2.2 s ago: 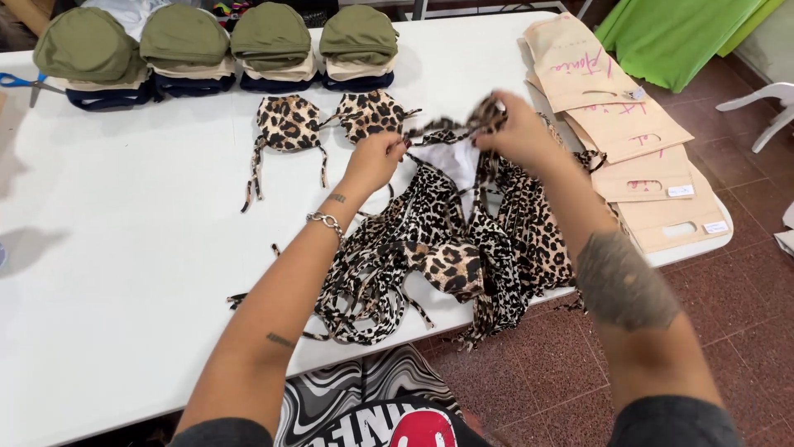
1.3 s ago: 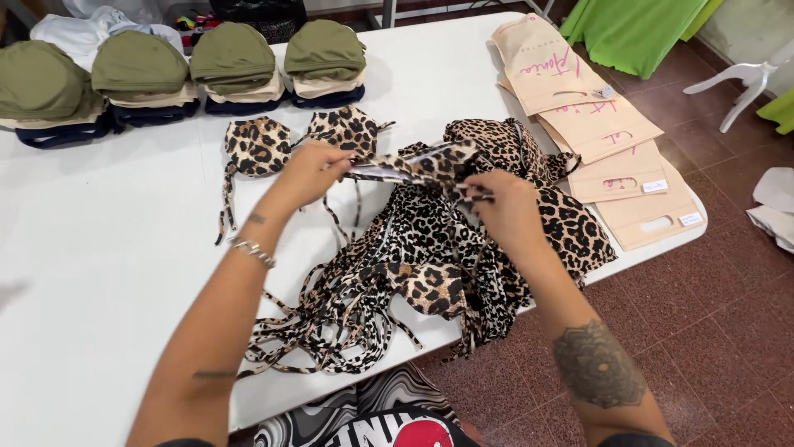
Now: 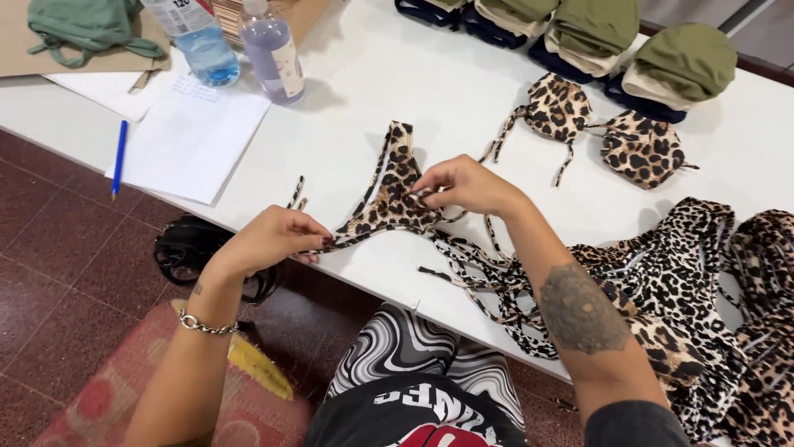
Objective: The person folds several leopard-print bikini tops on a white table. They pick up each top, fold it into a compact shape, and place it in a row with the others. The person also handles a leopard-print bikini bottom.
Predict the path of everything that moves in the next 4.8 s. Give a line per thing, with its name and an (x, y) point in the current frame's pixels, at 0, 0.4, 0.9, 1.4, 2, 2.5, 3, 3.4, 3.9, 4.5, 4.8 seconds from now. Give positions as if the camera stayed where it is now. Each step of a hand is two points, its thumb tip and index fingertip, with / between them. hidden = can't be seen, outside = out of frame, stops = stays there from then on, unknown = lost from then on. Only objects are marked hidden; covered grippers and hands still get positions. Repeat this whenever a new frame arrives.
tan leopard-print bikini bottom: (392, 199) (394, 198) (390, 197) (393, 185) (396, 204) (396, 193) (419, 160) (459, 149) (491, 165) (487, 70) (493, 77)
left hand: (323, 243)/(328, 238) (383, 201)/(386, 197) (390, 192)/(393, 186) (394, 203)/(393, 187) (393, 205)/(390, 193) (357, 220)/(377, 191) (402, 150)/(399, 161) (442, 118)/(449, 120) (480, 134)/(483, 137) (486, 48)/(473, 54) (476, 65)/(472, 59)
right hand: (429, 208)/(414, 196) (397, 204)/(389, 189) (393, 194)/(400, 190) (404, 199)/(411, 201) (402, 171)/(397, 158) (405, 223)/(391, 210) (424, 189)/(455, 132) (414, 213)/(423, 215) (515, 138)/(491, 142) (501, 73)/(501, 80) (496, 95)/(524, 85)

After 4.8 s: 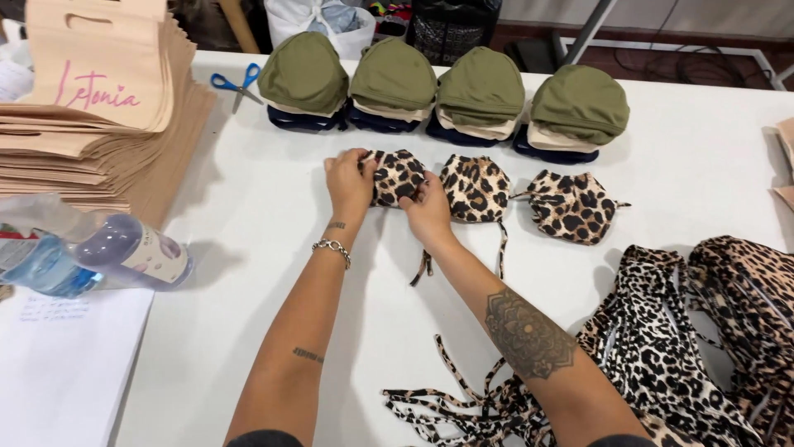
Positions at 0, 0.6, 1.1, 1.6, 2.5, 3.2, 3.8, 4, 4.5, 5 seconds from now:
tan leopard-print bikini bottom: (393, 178) (404, 182) (411, 205) stops
tan leopard-print bikini bottom: outside outside outside (624, 375) (747, 424) (572, 331) (568, 318) (580, 315) (601, 347) (595, 351)
left hand: (373, 163)/(367, 157) (422, 201)/(418, 161) outside/(630, 431) (582, 392)/(564, 362) outside (460, 382)/(465, 403) (554, 386)/(559, 361) (559, 372)/(573, 350) (547, 401)/(570, 387) (553, 420)/(565, 400)
right hand: (401, 199)/(428, 174) (703, 318)/(743, 265) outside (721, 313)/(747, 293) outside (665, 375)/(653, 361) (626, 382)/(620, 365) (652, 388)/(640, 372) outside/(702, 430) outside/(691, 434)

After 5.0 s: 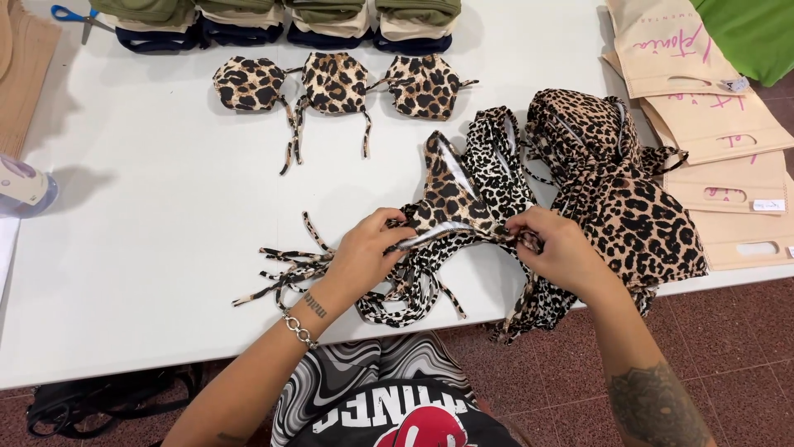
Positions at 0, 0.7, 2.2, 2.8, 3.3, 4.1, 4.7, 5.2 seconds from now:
left hand: (406, 251)/(413, 233) (416, 234)/(407, 221) (398, 251)/(421, 234) (395, 239)/(410, 235) (392, 239)/(406, 235) (452, 235)/(449, 207) (460, 234)/(443, 194) (453, 229)/(438, 195)
right hand: (519, 249)/(510, 236) (493, 252)/(498, 240) (476, 260)/(467, 221) (505, 241)/(501, 235) (504, 227)/(484, 219) (466, 231)/(459, 220) (452, 211)/(445, 201) (444, 113)/(453, 106)

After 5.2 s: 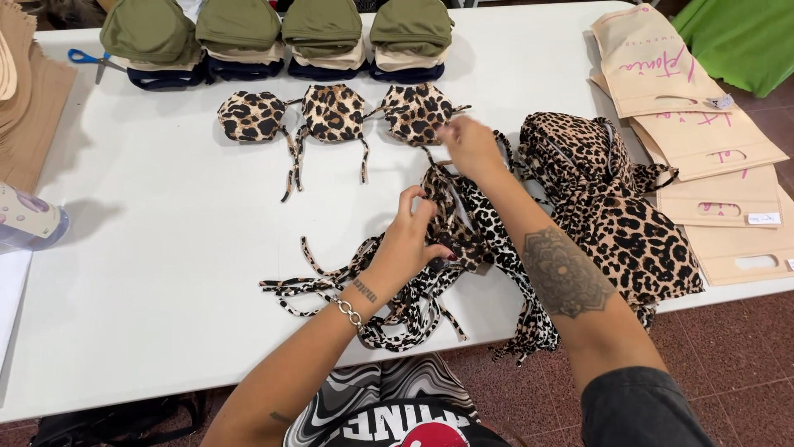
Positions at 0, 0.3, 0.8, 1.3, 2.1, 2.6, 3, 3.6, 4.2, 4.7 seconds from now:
tan leopard-print bikini bottom: (449, 217) (450, 212) (451, 229) (407, 237) (146, 135) (167, 120) (173, 115) (153, 107) (160, 120) (160, 120)
black-and-white leopard-print bikini bottom: (486, 217) (486, 217) (486, 217) (486, 217) (486, 217) (486, 217) (486, 217) (486, 217) (476, 211) (444, 241)
left hand: (449, 250)/(433, 217) (455, 256)/(449, 242) (432, 253)/(445, 240) (413, 244)/(404, 216) (141, 125)/(139, 126) (166, 109)/(124, 119) (192, 116)/(192, 96) (214, 113)/(188, 79) (414, 280)/(432, 252) (370, 278)/(378, 264)
right hand: (437, 138)/(446, 131) (431, 169)/(426, 158) (461, 261)/(452, 240) (417, 232)/(416, 200) (279, 225)/(309, 192) (288, 240)/(308, 202) (286, 239)/(305, 200) (360, 274)/(362, 245) (494, 258)/(525, 227) (508, 256)/(498, 244)

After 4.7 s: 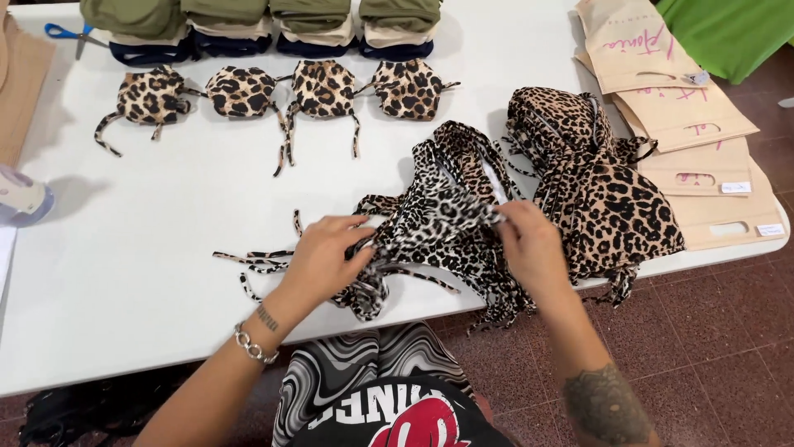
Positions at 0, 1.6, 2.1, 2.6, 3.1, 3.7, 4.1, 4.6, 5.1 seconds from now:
black-and-white leopard-print bikini bottom: (440, 211) hidden hidden (476, 22) (446, 67) (418, 128) (415, 178) (415, 176) (409, 182)
bunch of black-and-white leopard-print bikini bottoms: (469, 258) (469, 258) (515, 254) (522, 191) stops
right hand: (503, 224)/(493, 212) (463, 156)/(470, 118) (561, 198)/(547, 215) (490, 63)/(540, 23) (489, 83)/(483, 39) (465, 149)/(453, 138) (466, 190)/(454, 176) (449, 205)/(450, 188) (459, 218)/(452, 194)

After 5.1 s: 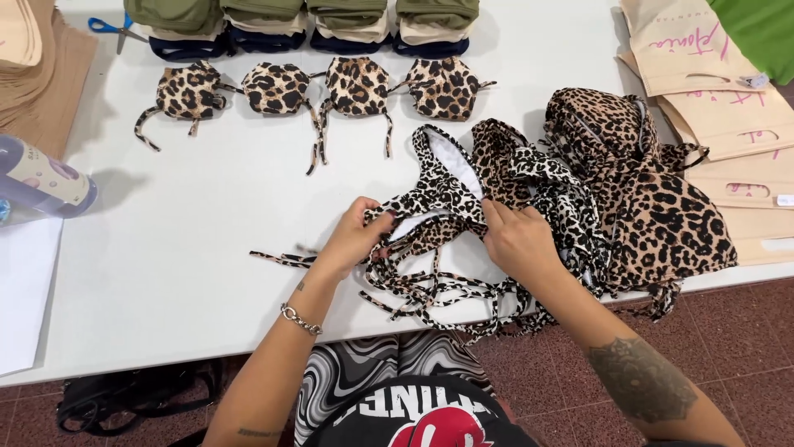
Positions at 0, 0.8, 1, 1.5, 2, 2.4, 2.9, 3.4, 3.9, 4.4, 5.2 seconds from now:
black-and-white leopard-print bikini bottom: (440, 189) (384, 191) (258, 148) (260, 223) (266, 227) (257, 230) (270, 233) (283, 225) (279, 229) (282, 221) (262, 77)
left hand: (379, 210)/(380, 208) (296, 200)/(300, 175) (178, 137)/(166, 120) (230, 292)/(225, 268) (218, 307)/(243, 278) (220, 300)/(230, 285) (249, 236)/(258, 213) (284, 239)/(259, 218) (269, 240)/(258, 234) (259, 220)/(263, 222) (242, 70)/(238, 48)
right hand: (491, 227)/(484, 203) (446, 179)/(433, 158) (357, 106)/(345, 93) (340, 220)/(327, 212) (344, 255)/(326, 235) (326, 226)/(307, 221) (280, 235)/(261, 220) (231, 177)/(244, 153) (287, 240)/(267, 237) (292, 246)/(278, 213) (413, 247)/(395, 215)

